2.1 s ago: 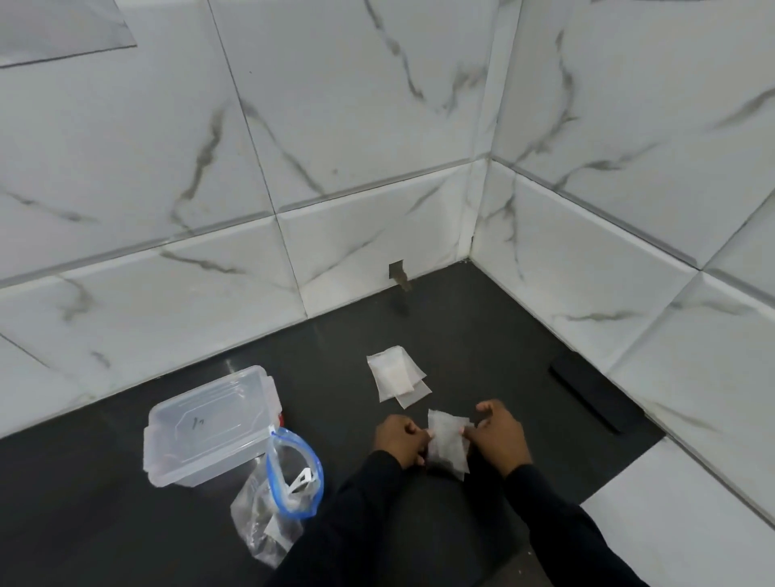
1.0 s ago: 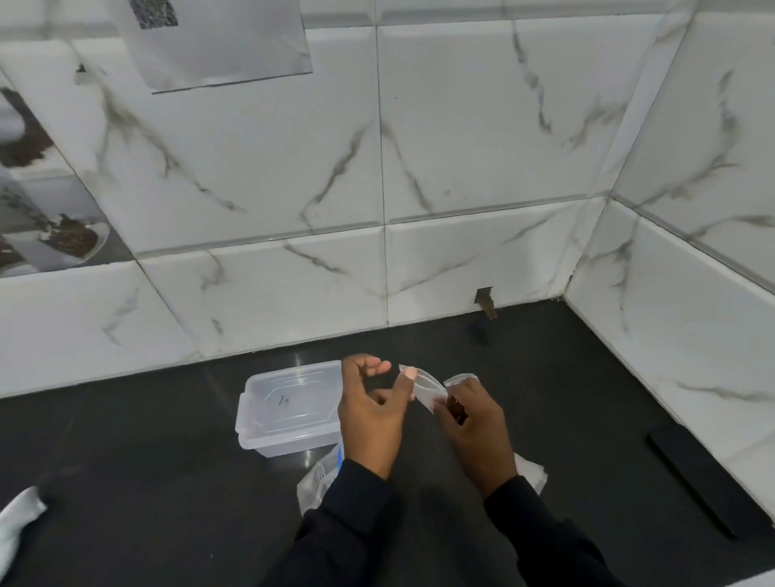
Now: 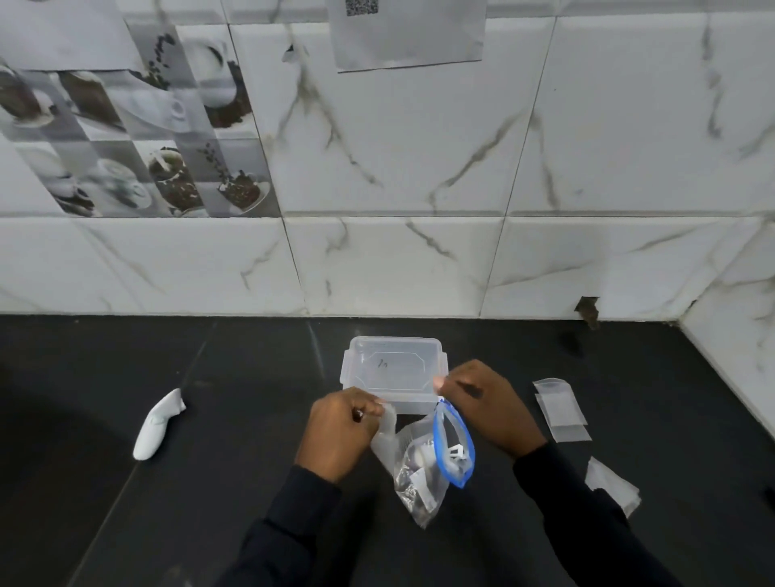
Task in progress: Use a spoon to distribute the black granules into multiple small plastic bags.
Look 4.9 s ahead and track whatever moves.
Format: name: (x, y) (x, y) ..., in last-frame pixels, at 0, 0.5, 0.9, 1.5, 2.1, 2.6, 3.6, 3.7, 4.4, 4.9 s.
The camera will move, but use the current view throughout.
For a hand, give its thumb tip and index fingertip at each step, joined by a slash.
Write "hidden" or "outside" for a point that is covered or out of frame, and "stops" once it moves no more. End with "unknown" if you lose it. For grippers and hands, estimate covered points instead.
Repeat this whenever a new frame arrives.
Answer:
large clear bag with blue zipper: (430, 466) (426, 454) (426, 452) (432, 444) (435, 448) (431, 441) (438, 444) (439, 446) (434, 455) (434, 455)
white plastic spoon: (446, 454) (429, 451) (442, 437) (436, 431) (439, 425) (441, 420) (450, 443) (456, 441) (469, 433) (468, 390)
small clear plastic bag: (385, 438) (416, 491) (414, 474) (414, 475) (435, 473) (426, 498) (431, 501) (438, 489) (421, 498) (417, 454)
left hand: (368, 418)/(383, 414) (395, 488)/(403, 484) (397, 465)/(412, 456) (388, 466)/(402, 461) (409, 460)/(427, 454) (401, 475)/(403, 499) (406, 482)/(421, 484) (411, 473)/(429, 472) (398, 481)/(397, 492) (394, 428)/(406, 423)
right hand: (436, 385)/(457, 406) (455, 455)/(456, 461) (454, 436)/(454, 442) (456, 437)/(453, 441) (463, 444)/(464, 449) (464, 427)/(476, 434) (462, 440)/(464, 452) (457, 439)/(466, 453) (482, 423)/(501, 435) (487, 390)/(486, 399)

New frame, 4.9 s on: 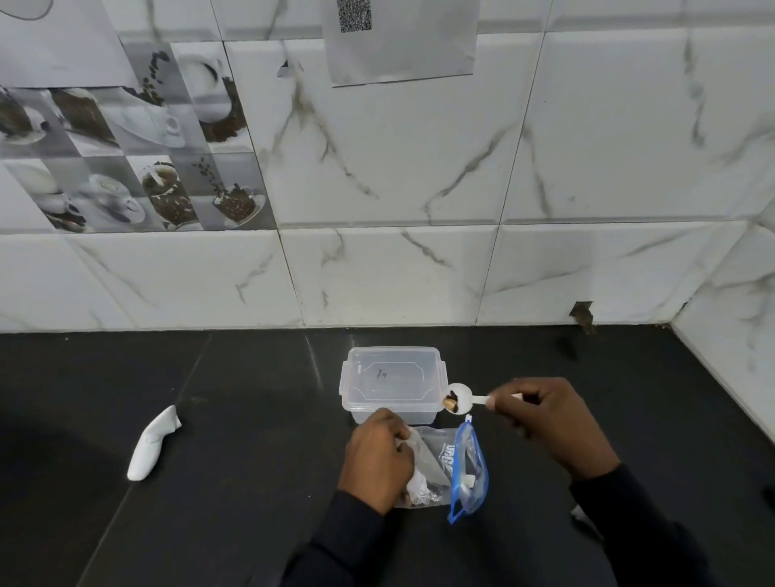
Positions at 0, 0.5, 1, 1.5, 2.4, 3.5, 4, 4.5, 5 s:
large clear bag with blue zipper: (444, 470) (444, 470) (444, 470) (444, 470) (439, 461) (491, 438) (491, 447) (426, 481) (425, 480)
white plastic spoon: (470, 399) (430, 450) (441, 445) (470, 472) (448, 467) (495, 410) (481, 413) (451, 439) (492, 427)
small clear plastic bag: (420, 466) (421, 476) (420, 471) (406, 543) (420, 491) (416, 464) (421, 461) (412, 473) (414, 470)
left hand: (396, 440)/(408, 434) (408, 442)/(406, 433) (400, 448)/(404, 434) (385, 526)/(396, 527) (397, 483)/(415, 473) (400, 454)/(412, 449) (404, 449)/(412, 440) (396, 462)/(404, 449) (401, 460)/(409, 447)
right hand: (489, 399)/(489, 409) (444, 477)/(437, 467) (455, 462)/(449, 458) (488, 476)/(485, 479) (470, 475)/(485, 485) (510, 410)/(516, 425) (501, 416)/(501, 426) (469, 441)/(469, 450) (510, 430)/(509, 443)

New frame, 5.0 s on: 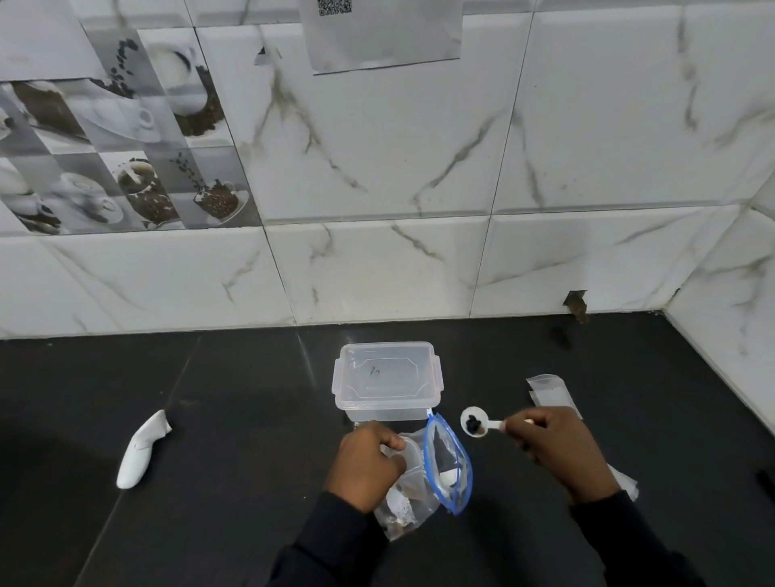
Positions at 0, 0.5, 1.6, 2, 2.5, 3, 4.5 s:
white plastic spoon: (487, 424) (413, 453) (439, 473) stops
small clear plastic bag: (409, 468) (405, 476) (415, 459) (433, 380) (542, 467) (605, 497) (610, 495)
small clear plastic bag: (551, 392) (551, 392) (551, 392) (551, 392) (551, 392) (551, 392) (416, 470)
left hand: (396, 459)/(404, 445) (395, 452)/(399, 439) (396, 446)/(405, 437) (428, 356)/(427, 351) (529, 464)/(521, 457) (559, 495)/(570, 493) (407, 471)/(397, 467)
right hand: (505, 426)/(505, 439) (432, 478)/(425, 468) (466, 416)/(469, 406) (448, 365)/(454, 362) (560, 447)/(566, 431) (620, 473)/(623, 475) (414, 487)/(426, 493)

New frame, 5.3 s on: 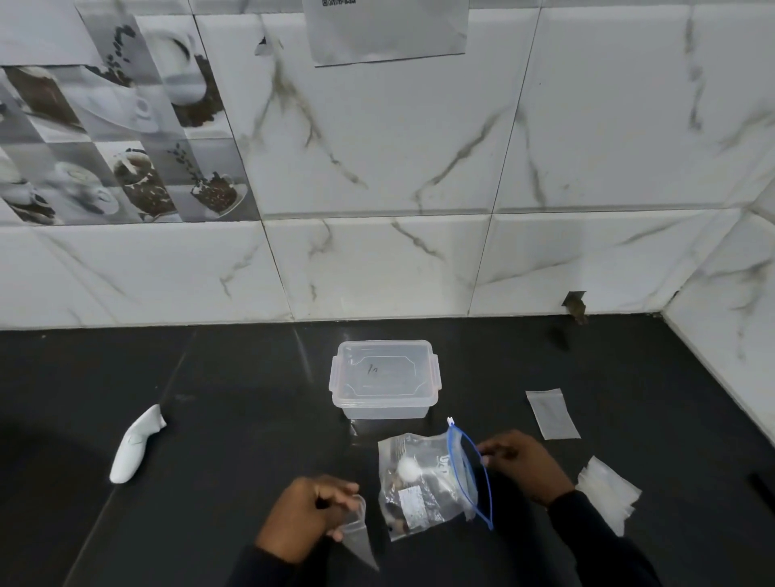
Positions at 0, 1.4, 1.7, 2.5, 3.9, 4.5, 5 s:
large clear bag with blue zipper: (429, 481) (405, 459) (400, 466) (400, 466) (400, 466) (393, 462) (407, 458)
white plastic spoon: (429, 467) (425, 444) (424, 446) (435, 410) (449, 455) (419, 461) (423, 461)
small clear plastic bag: (356, 535) (380, 513) (378, 510) (405, 458) (353, 542) (368, 534) (388, 476)
left hand: (344, 518)/(356, 515) (360, 490)/(376, 486) (362, 497)/(368, 495) (391, 449)/(402, 435) (343, 528)/(352, 532) (356, 514)/(366, 512) (366, 468)/(382, 460)
right hand: (487, 473)/(478, 462) (444, 451)/(452, 464) (449, 444)/(462, 454) (458, 417)/(457, 428) (468, 460)/(469, 471) (434, 463)/(438, 469) (446, 463)/(435, 465)

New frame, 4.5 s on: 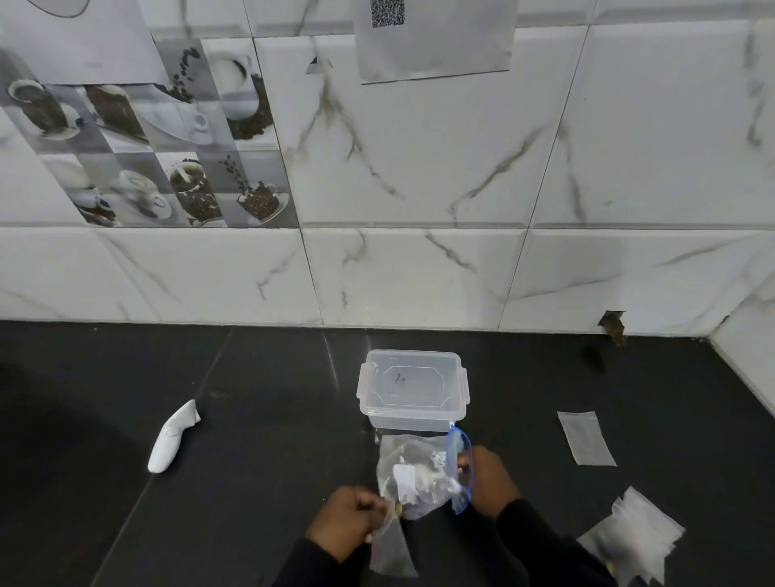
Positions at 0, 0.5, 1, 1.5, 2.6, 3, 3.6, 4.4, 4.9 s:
large clear bag with blue zipper: (421, 474) (435, 472) (431, 464) (444, 479) stops
white plastic spoon: (446, 476) (449, 476) (450, 465) (494, 461) (461, 452) (506, 477) (467, 483) stops
small clear plastic bag: (391, 546) (414, 488) (406, 498) (405, 504) (431, 489) (420, 494) (447, 496) (615, 509) (668, 537)
left hand: (381, 524)/(390, 523) (392, 478)/(409, 471) (377, 492)/(397, 487) (394, 502)/(396, 495) (418, 483)/(429, 462) (403, 487)/(415, 472) (422, 483)/(440, 475) (578, 482)/(578, 491) (604, 539)/(610, 542)
right hand: (460, 479)/(464, 485) (472, 480)/(460, 481) (475, 476)/(475, 484) (516, 467)/(526, 484) (478, 480)/(473, 470) (526, 489)/(523, 497) (505, 472)/(503, 457) (598, 519)/(601, 530) (643, 554)/(667, 563)

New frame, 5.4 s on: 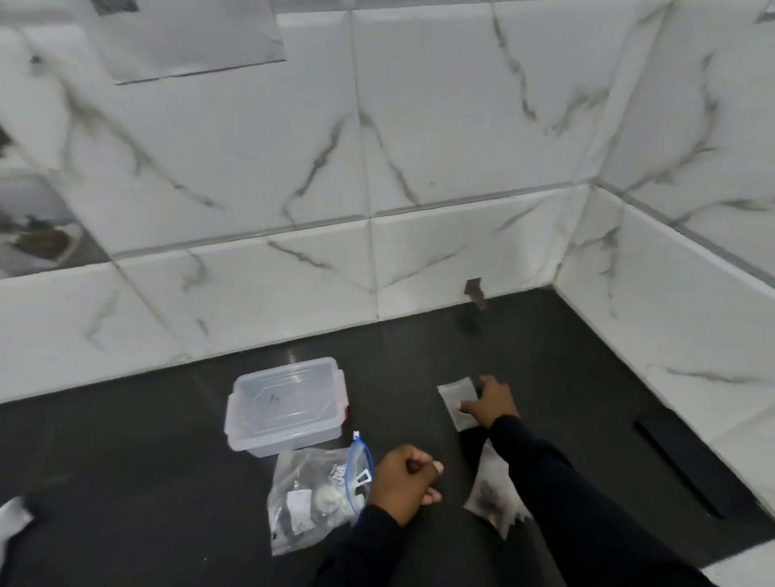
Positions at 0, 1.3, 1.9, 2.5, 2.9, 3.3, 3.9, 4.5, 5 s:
large clear bag with blue zipper: (320, 494) (320, 494) (320, 494) (293, 499) (290, 499) (264, 478) (273, 484) (298, 508) (303, 506)
white plastic spoon: (344, 490) hidden (328, 499) (309, 469) (302, 480) (275, 458) (289, 465) (301, 477) (318, 487)
small clear plastic bag: (460, 403) (296, 460) outside (295, 581) (301, 585) (308, 557) (299, 546) (284, 528) (289, 536)
left hand: (436, 467)/(429, 470) (274, 469)/(295, 461) (257, 585)/(273, 575) (267, 575)/(281, 566) (275, 575)/(286, 569) (278, 564)/(292, 548) (272, 548)/(282, 532) (268, 535)/(284, 516) (262, 522)/(279, 508)
right hand: (459, 410)/(479, 390) (307, 442)/(329, 451) (356, 498)/(353, 498) (333, 470)/(347, 471) (328, 483)/(333, 489) (309, 461)/(303, 465) (318, 471)/(317, 475) (329, 478)/(337, 485) (342, 486)/(353, 493)

